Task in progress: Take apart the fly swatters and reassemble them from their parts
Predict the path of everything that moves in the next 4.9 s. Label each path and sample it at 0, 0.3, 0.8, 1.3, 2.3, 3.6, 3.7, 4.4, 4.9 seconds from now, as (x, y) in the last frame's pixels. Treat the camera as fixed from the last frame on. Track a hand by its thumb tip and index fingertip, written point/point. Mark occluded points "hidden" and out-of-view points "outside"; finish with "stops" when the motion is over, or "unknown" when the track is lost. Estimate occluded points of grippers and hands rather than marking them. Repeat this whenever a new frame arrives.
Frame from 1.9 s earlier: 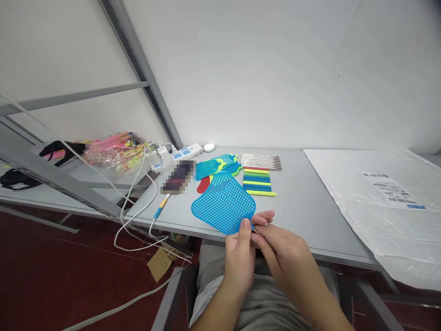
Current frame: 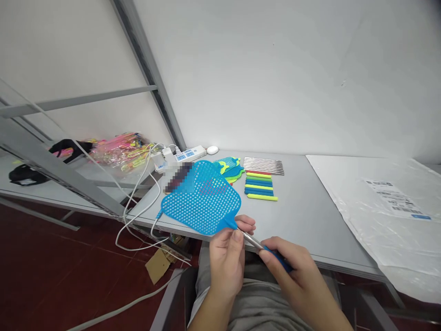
blue fly swatter head: (203, 200) (188, 219) (179, 220) (184, 206) (194, 201) (195, 206) (195, 207) (194, 206) (193, 201)
telescopic rod with blue grip: (265, 248) (255, 255) (250, 256) (255, 243) (256, 236) (258, 240) (257, 240) (258, 240) (254, 248)
left hand: (237, 231)/(249, 232) (225, 238)/(247, 228) (223, 242)/(229, 245) (219, 229)/(229, 228) (223, 220)/(231, 215) (214, 219)/(224, 216) (215, 219)/(225, 216) (230, 225)/(237, 223) (233, 234)/(238, 231)
right hand: (262, 255)/(258, 258) (261, 259)/(256, 274) (253, 257)/(249, 276) (255, 247)/(257, 248) (256, 242)/(256, 240) (258, 245)/(260, 245) (259, 245)/(260, 245) (259, 245)/(261, 245) (257, 251)/(255, 259)

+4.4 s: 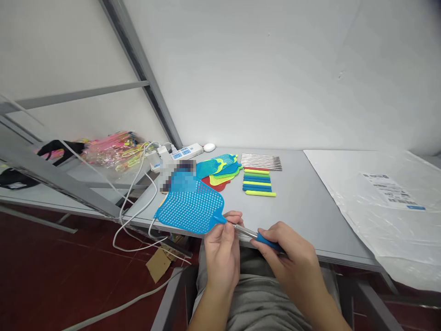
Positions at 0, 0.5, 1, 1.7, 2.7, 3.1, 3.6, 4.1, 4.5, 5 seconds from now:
blue fly swatter head: (192, 205) (190, 201) (192, 213) (163, 214) (139, 198) (143, 201) (82, 200) (91, 194) (55, 160) (23, 69)
telescopic rod with blue grip: (258, 237) (254, 245) (247, 238) (238, 236) (256, 221) (274, 230) (238, 225) (223, 218) (222, 203) (279, 177)
left hand: (229, 224)/(236, 221) (232, 232)/(237, 229) (235, 230)/(243, 230) (211, 226)/(222, 227) (214, 211)/(222, 210) (245, 221)/(253, 221) (199, 218)/(207, 216) (230, 219)/(237, 220) (170, 188)/(181, 191) (172, 135)/(181, 137)
right hand: (258, 242)/(261, 242) (257, 249)/(255, 256) (252, 243)/(243, 240) (252, 242)/(247, 240) (306, 238)/(299, 232) (300, 238)/(294, 235) (304, 239)/(299, 238) (297, 234)/(290, 233) (343, 227)/(337, 223) (439, 240)/(417, 230)

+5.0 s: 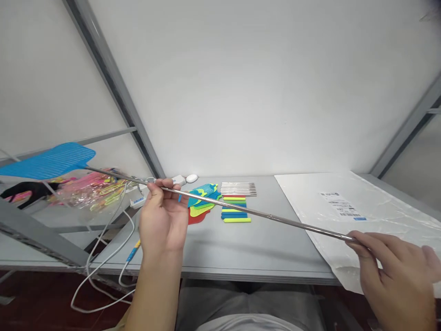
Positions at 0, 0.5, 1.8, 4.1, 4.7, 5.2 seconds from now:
blue fly swatter head: (52, 162) (109, 120) (94, 142) (79, 144) (80, 142) (94, 176)
telescopic rod with blue grip: (238, 208) (233, 190) (231, 207) (223, 210) (217, 193) (226, 204)
left hand: (152, 181)/(159, 183) (219, 174)/(228, 183) (247, 218)/(254, 213) (199, 195)/(205, 198) (214, 187)/(221, 190) (162, 180)/(178, 181)
right hand: (355, 248)/(349, 242) (328, 241)/(324, 237) (306, 249)/(306, 244) unknown

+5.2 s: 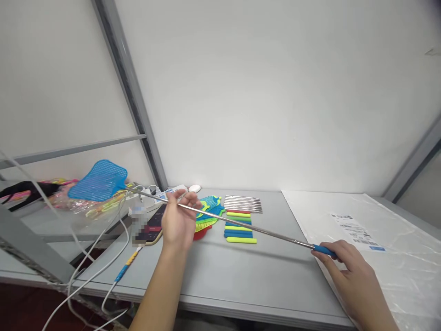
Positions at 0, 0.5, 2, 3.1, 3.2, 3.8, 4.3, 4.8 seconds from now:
blue fly swatter head: (99, 182) (132, 192) (282, 162) (272, 185) (271, 185) (293, 186) (285, 194) (279, 204)
telescopic rod with blue grip: (233, 222) (252, 225) (300, 235) (298, 243) (297, 243) (298, 239) (297, 233) (289, 230)
left hand: (168, 191)/(184, 192) (145, 197)/(154, 191) (302, 170)/(302, 169) (289, 196)/(287, 187) (287, 197)/(284, 187) (296, 244)/(296, 235) (224, 244)/(229, 239) (227, 250)/(230, 241)
right hand: (317, 252)/(318, 250) (341, 252)/(338, 246) (283, 253)/(281, 268) (287, 252)/(288, 271) (287, 252)/(287, 271) (292, 248)/(280, 242) (299, 247)/(296, 229) (296, 243)/(292, 229)

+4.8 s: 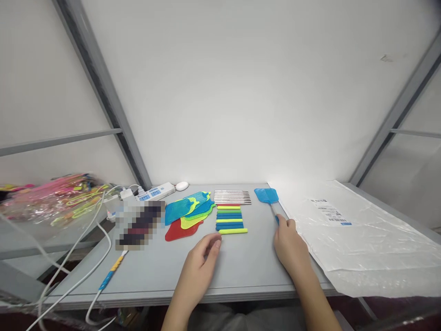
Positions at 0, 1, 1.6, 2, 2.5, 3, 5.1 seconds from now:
lime green handle grip: (233, 231) (232, 240) (229, 243) (231, 251) (234, 251) (232, 250) hidden
lime green fly swatter head: hidden (197, 205) (197, 205) (197, 205) (195, 207) (219, 196) hidden
left hand: (220, 242)/(223, 234) (227, 246)/(230, 240) (220, 245)/(231, 241) (228, 247)/(231, 240) (230, 248)/(232, 247) (236, 253)/(235, 247) (249, 254)/(244, 250)
right hand: (282, 228)/(278, 216) (268, 234)/(268, 223) (203, 207)/(201, 205) (199, 208)/(202, 206) (198, 208)/(202, 207) (229, 191)/(229, 192) (235, 189)/(235, 191)

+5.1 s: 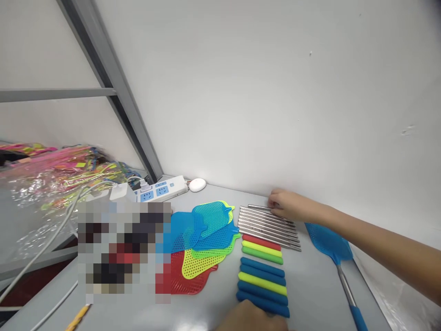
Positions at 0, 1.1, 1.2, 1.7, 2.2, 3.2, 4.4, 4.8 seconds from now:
lime green handle grip: hidden (319, 254) (308, 250) (300, 262) (371, 242) (283, 285) stops
bare metal telescopic rod: (265, 208) (359, 253) (360, 264) (343, 283) (355, 271) (328, 291) (329, 297) (329, 295)
left hand: outside (328, 268)/(298, 257) (315, 260)/(287, 251) (303, 273)/(279, 263) (366, 229)/(325, 235) (283, 294)/(271, 284) (279, 293)/(271, 280) (277, 290)/(271, 280)
right hand: (274, 209)/(273, 211) (366, 265)/(356, 256) (368, 274)/(355, 263) (353, 290)/(341, 276) (364, 281)/(353, 269) (346, 299)/(336, 285) (346, 300)/(340, 288) (348, 300)/(341, 289)

